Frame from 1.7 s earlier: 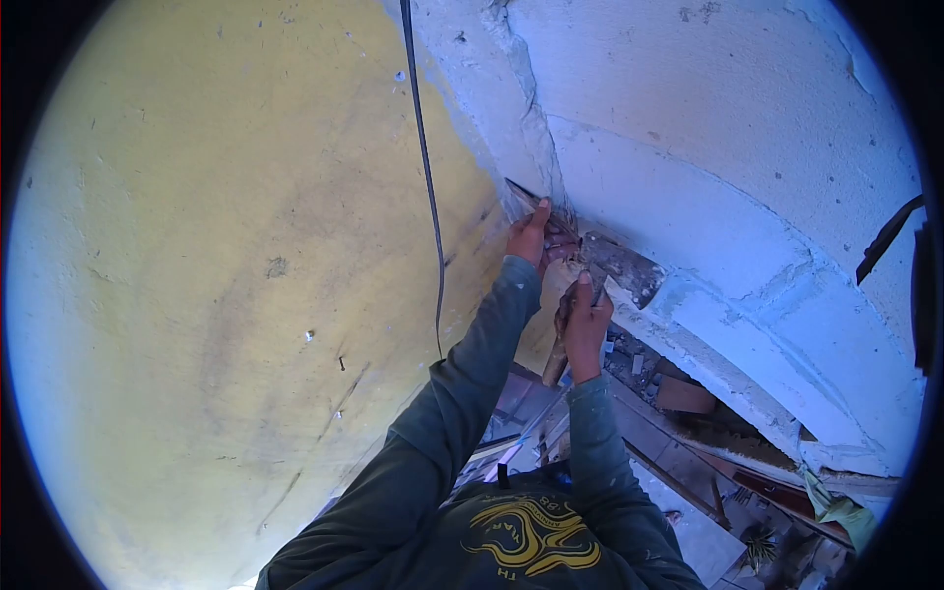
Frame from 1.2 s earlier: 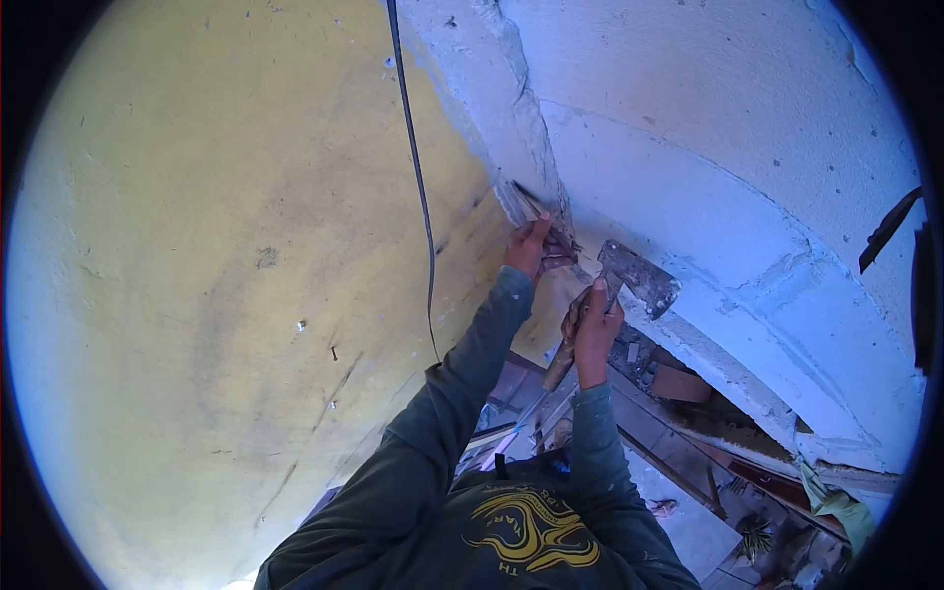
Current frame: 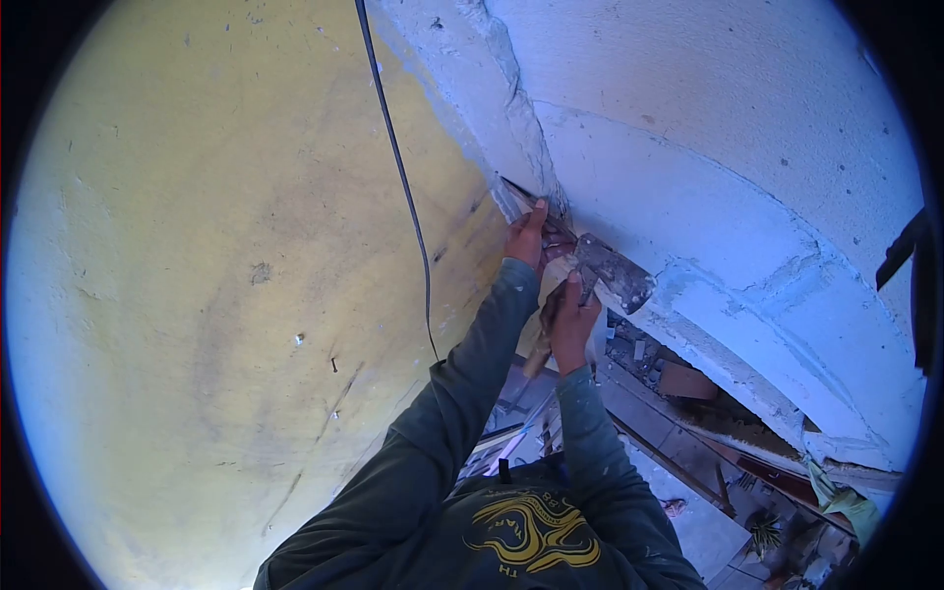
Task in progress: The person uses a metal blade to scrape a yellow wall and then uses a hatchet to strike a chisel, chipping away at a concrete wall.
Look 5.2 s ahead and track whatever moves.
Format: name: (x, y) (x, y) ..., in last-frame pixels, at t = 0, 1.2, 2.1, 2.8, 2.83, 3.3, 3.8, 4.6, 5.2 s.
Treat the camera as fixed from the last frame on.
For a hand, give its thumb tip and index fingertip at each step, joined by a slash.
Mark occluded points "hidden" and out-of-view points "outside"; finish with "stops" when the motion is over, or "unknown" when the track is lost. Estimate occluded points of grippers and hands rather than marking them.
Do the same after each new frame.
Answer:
flat metal chisel blade: (529, 201) (529, 200) (527, 199) (535, 224) (532, 219) (520, 193) (508, 257) (459, 231) (483, 194)
hatchet with wooden handle: (593, 286) (591, 288) (606, 290) (621, 319) (621, 320) (610, 316) (618, 377) (710, 436) (721, 445)
left hand: (542, 201)/(557, 218) (540, 200)/(556, 217) (539, 198)/(556, 217) (541, 230)/(553, 247) (538, 225)/(551, 241) (522, 192)/(541, 211) (507, 248)/(517, 257) (456, 251)/(447, 230) (481, 220)/(475, 198)
right hand: (588, 283)/(584, 294) (593, 277)/(575, 299) (574, 277)/(566, 298) (610, 310)/(598, 336) (609, 310)/(597, 336) (586, 301)/(570, 318) (602, 371)/(599, 395) (699, 439)/(694, 461) (711, 447)/(705, 469)

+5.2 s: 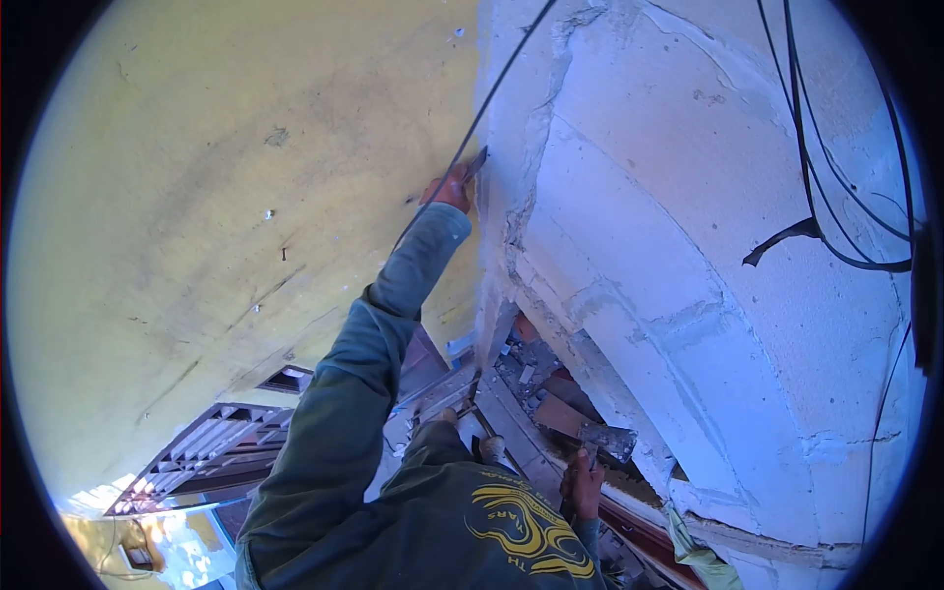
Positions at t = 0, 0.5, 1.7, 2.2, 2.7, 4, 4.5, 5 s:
flat metal chisel blade: (472, 167) (464, 173) (442, 139) (471, 95) (461, 78) (456, 382) (380, 445) hidden
hatchet with wooden handle: (597, 450) (586, 434) (589, 427) (594, 419) (585, 415) (569, 452) (583, 407) (606, 387)
left hand: (461, 187)/(464, 167) (447, 191)/(451, 172) (427, 155)/(433, 139) (455, 111)/(460, 92) (441, 96)/(446, 78) (448, 394)/(450, 383) (381, 457)/(376, 457) (408, 470)/(396, 473)
right hand: (588, 450)/(579, 467) (576, 436)/(567, 456) (577, 431)/(569, 450) (581, 426)/(574, 444) (574, 422)/(568, 440) (559, 459)/(560, 470) (586, 413)/(597, 397) (606, 396)/(620, 381)

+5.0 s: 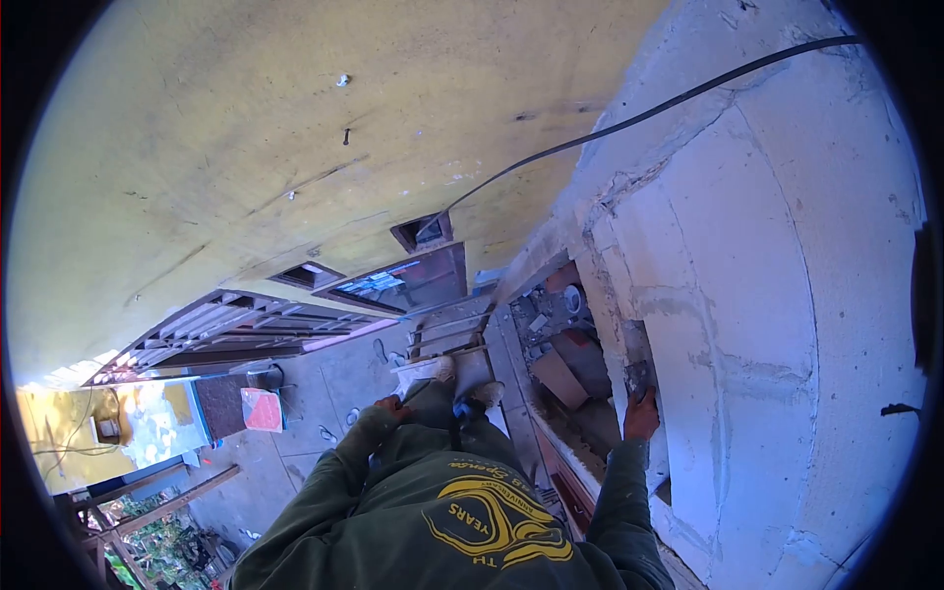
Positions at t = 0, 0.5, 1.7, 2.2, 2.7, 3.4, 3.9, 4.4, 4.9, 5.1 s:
flat metal chisel blade: hidden hidden (514, 218) (502, 204) (504, 210) (575, 231) (588, 208) stops
hatchet with wooden handle: (637, 386) (642, 388) (649, 393) (655, 400) (643, 389) (641, 388) (642, 391) (627, 395) (596, 289) (596, 284)
left hand: (412, 409)/(397, 407) (405, 431)/(406, 421) (506, 227)/(500, 226) (507, 213)/(501, 207) (505, 216)/(504, 213) (576, 229)/(579, 231) (588, 200)/(592, 206) stops
right hand: (634, 395)/(652, 385) (632, 388)/(658, 383) (633, 397)/(653, 390) (639, 397)/(659, 396) (633, 393)/(650, 393) (628, 394)/(648, 394) (625, 396)/(648, 395) (615, 391)/(621, 385) (583, 277)/(586, 270) (582, 271)/(586, 264)

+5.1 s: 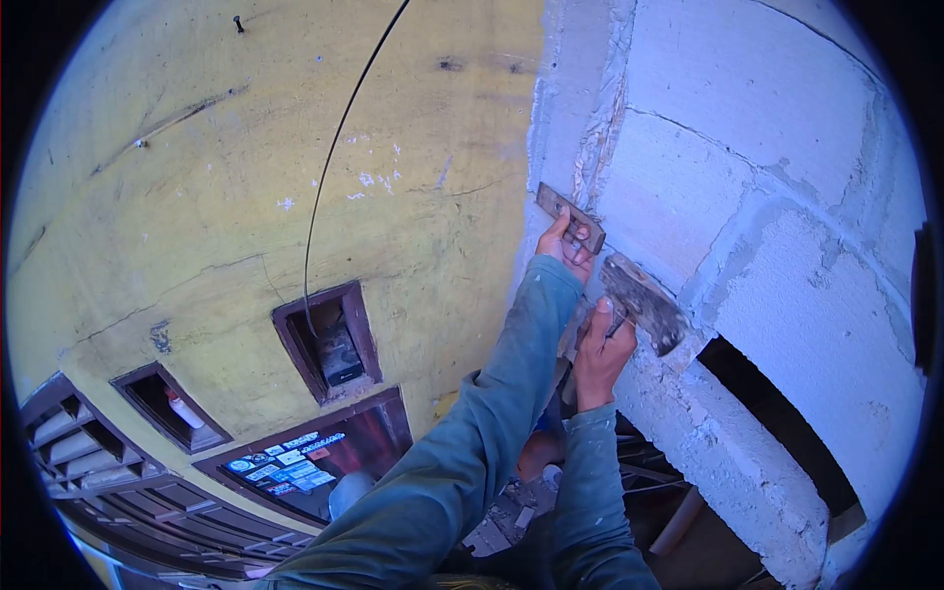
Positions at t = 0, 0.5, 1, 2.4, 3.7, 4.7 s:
flat metal chisel blade: (571, 217) (571, 218) (575, 218) (571, 201) (579, 198) (581, 184)
hatchet with wooden handle: (625, 317) (628, 308) (624, 298) (659, 318) (657, 291) (678, 301)
left hand: (561, 202)/(572, 212) (563, 205)/(573, 217) (569, 206)/(578, 216) (560, 187)/(571, 196) (569, 183)/(578, 194) (569, 170)/(580, 178)
right hand: (596, 304)/(596, 299) (597, 293)/(595, 289) (612, 290)/(607, 290) (638, 303)/(624, 322) (630, 265)/(618, 264) (645, 274)/(627, 287)

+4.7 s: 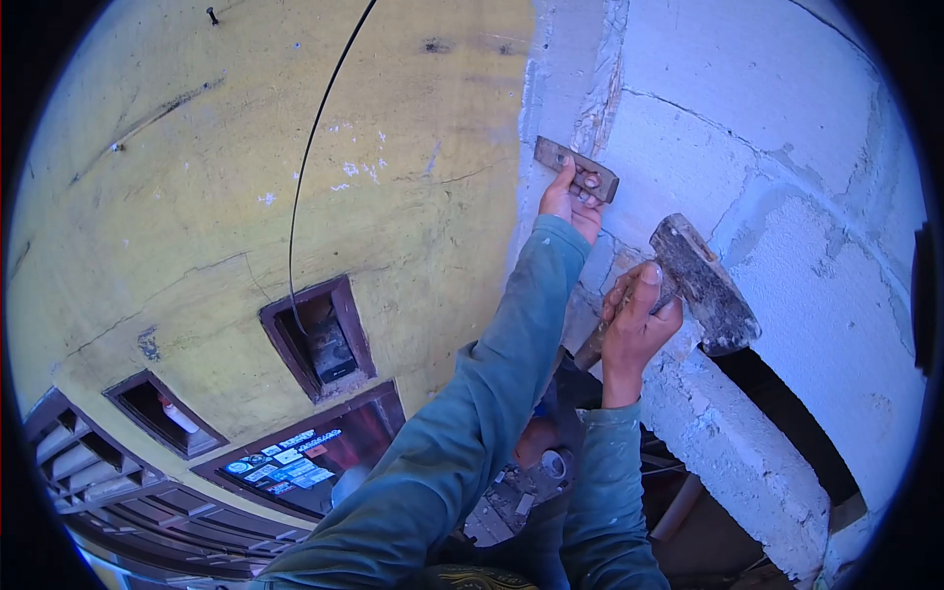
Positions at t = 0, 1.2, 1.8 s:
hatchet with wooden handle: (681, 291) (635, 254) (653, 260)
right hand: (646, 263)/(627, 276) (626, 251)/(610, 254) (628, 243)/(615, 269)

